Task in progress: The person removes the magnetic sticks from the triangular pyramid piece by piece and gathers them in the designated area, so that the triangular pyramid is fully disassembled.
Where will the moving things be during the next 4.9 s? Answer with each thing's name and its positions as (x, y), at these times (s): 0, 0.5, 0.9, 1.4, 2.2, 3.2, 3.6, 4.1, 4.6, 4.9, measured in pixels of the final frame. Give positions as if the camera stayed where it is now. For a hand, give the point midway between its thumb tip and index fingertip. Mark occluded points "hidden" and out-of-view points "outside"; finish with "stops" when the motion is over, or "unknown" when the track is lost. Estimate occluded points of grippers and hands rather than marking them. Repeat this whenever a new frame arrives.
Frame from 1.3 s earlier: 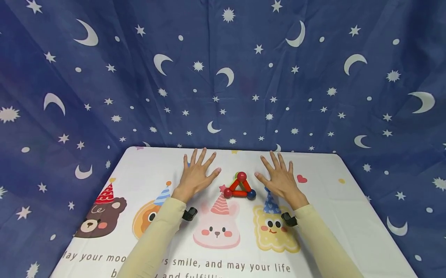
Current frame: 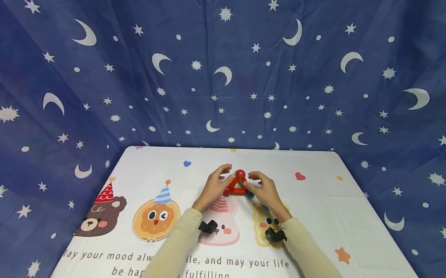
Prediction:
red magnetic ball: (240, 175) (240, 174) (240, 174) (240, 175) (240, 175) (228, 170) (221, 171) (220, 174) (214, 177) (211, 179)
red magnetic stick: (233, 183) hidden hidden hidden hidden (227, 181) (223, 182) (223, 185) (220, 186) (219, 188)
left hand: (233, 170) (238, 172) (240, 173) (239, 174) (240, 173) (228, 168) (221, 170) (219, 173) (214, 176) (212, 178)
right hand: (246, 178) (243, 180) (243, 180) (242, 180) (243, 180) (250, 182) (255, 183) (258, 185) (260, 186) (262, 186)

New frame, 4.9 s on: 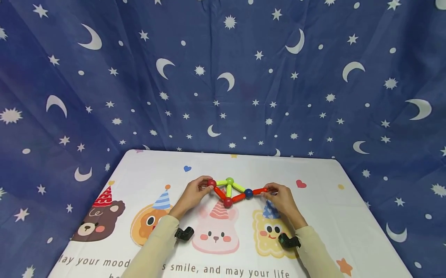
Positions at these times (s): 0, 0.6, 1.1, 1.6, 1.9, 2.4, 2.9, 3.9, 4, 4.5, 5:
red magnetic stick: (220, 193) (223, 196) (224, 197) (224, 198) (224, 198) (224, 198) (224, 198) (223, 197) (223, 196) (222, 200) (222, 202)
right hand: (263, 192) (268, 192) (269, 194) (267, 191) (260, 186) (240, 190) (227, 194) (223, 198) (223, 197) (221, 200) (221, 203)

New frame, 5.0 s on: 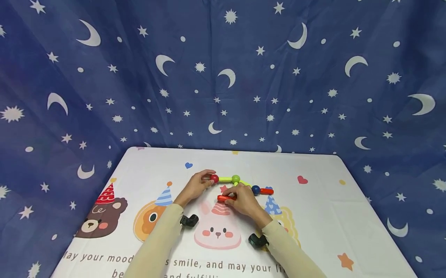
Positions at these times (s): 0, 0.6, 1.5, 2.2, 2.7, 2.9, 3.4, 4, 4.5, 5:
red magnetic ball: (215, 179) (214, 178) (214, 178) (212, 177) (196, 168) (192, 165) (188, 164) stops
left hand: (214, 178) (215, 178) (215, 178) (213, 177) (197, 167) (192, 164) (187, 163) (188, 164) (185, 165) (194, 172)
right hand: (223, 199) (227, 187) (222, 180) (222, 179) (223, 179) (222, 179) (222, 179) (222, 179) (224, 177) (231, 176)

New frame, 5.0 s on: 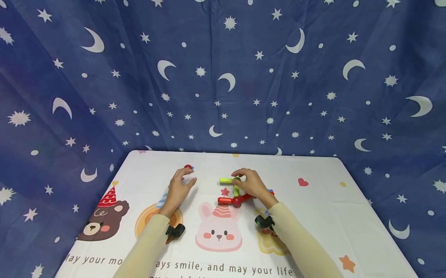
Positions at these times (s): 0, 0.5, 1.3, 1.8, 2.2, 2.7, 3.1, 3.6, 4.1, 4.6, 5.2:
red magnetic stick: (225, 201) (225, 201) (225, 201) (224, 201) (225, 202) (214, 197) (204, 191) (193, 185) (189, 181) stops
left hand: (195, 174) (213, 191) (226, 199) (226, 202) (226, 202) (216, 197) (205, 192) (194, 185) (190, 181) (189, 179) (185, 180)
right hand: (232, 179) (236, 190) (236, 199) stops

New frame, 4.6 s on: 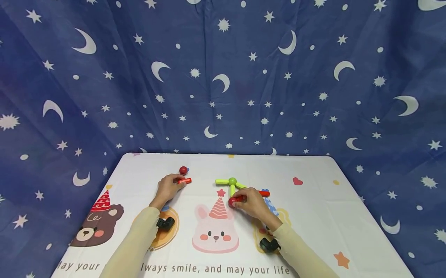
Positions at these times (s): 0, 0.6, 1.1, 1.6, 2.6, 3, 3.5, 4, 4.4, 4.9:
lime green magnetic stick: (222, 181) (222, 181) (222, 181) (222, 181) (222, 181) (222, 182) (218, 183) (211, 183) (203, 184) (193, 183)
left hand: (184, 180) (181, 182) (198, 182) (210, 181) (220, 182) (221, 183) (217, 184) (210, 185) (202, 185) (191, 183)
right hand: (232, 201) (233, 201) (237, 190) (234, 181) (231, 180) stops

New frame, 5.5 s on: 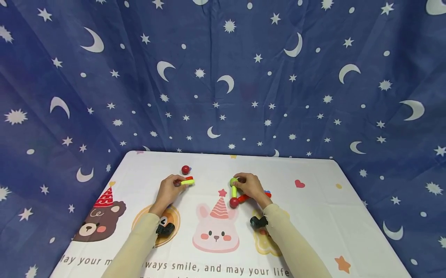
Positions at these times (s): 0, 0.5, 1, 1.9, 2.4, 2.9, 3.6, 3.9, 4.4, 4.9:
left hand: (186, 183) (185, 183) (182, 183) (200, 188) (215, 194) (225, 199) (232, 201) stops
right hand: (233, 180) (233, 181) (232, 180) (236, 183) (239, 191) (239, 196) stops

